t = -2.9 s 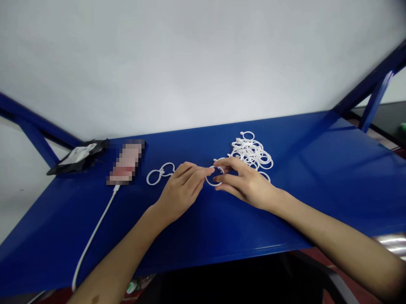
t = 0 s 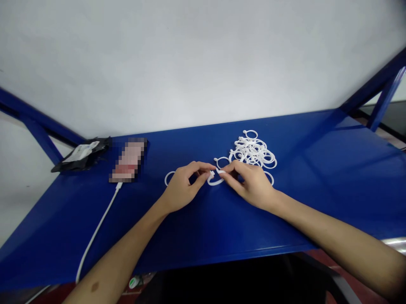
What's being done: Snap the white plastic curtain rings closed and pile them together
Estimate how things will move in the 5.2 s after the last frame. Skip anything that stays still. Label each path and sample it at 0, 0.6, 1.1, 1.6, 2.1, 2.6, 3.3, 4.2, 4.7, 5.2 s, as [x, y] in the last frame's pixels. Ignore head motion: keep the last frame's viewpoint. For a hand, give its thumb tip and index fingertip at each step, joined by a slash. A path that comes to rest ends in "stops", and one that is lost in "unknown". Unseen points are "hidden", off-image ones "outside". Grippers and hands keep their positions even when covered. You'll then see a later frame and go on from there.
white plastic curtain ring: [216, 177] [219, 183] [221, 193] [175, 177] hidden hidden hidden hidden hidden hidden
white plastic curtain ring: hidden hidden hidden [233, 164] [226, 166] [214, 188] [224, 190] [221, 183] [223, 175] [223, 175]
pile of white curtain rings: [253, 152] [253, 152] [253, 152] [253, 152] [253, 152] [253, 152] [253, 152] [253, 152] [250, 152] [240, 154]
left hand: [209, 174]/[215, 170] [215, 177]/[214, 175] [210, 175]/[213, 177] [184, 172]/[185, 161] [187, 172]/[192, 172] [214, 179]/[212, 178] [217, 177]/[216, 180] [213, 174]/[210, 175] [204, 168]/[203, 163] [213, 178]/[209, 163]
right hand: [222, 174]/[222, 176] [222, 177]/[217, 172] [222, 185]/[220, 190] [234, 158]/[229, 158] [237, 153]/[232, 146] [219, 181]/[214, 181] [223, 182]/[223, 186] [221, 176]/[219, 179] [240, 146]/[241, 134] [227, 162]/[235, 136]

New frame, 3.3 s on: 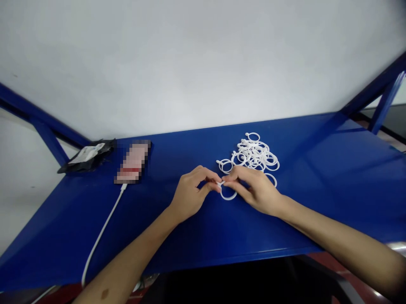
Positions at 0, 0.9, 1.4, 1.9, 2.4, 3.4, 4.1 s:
white plastic curtain ring: [228, 191] [226, 184] [228, 176] stops
pile of white curtain rings: [255, 155] [255, 155] [253, 154] [243, 155] [239, 158] [242, 160] [241, 161]
left hand: [221, 179]/[220, 181] [217, 175]/[214, 176] [207, 170]/[206, 165] [216, 180]/[212, 164] [214, 175]/[214, 165] [207, 170]/[210, 159] [212, 176]/[210, 159]
right hand: [227, 183]/[227, 187] [225, 178]/[223, 180] [243, 148]/[244, 136] [230, 164]/[238, 138] [226, 171]/[227, 145] [246, 145]/[244, 133] [244, 150]/[244, 147]

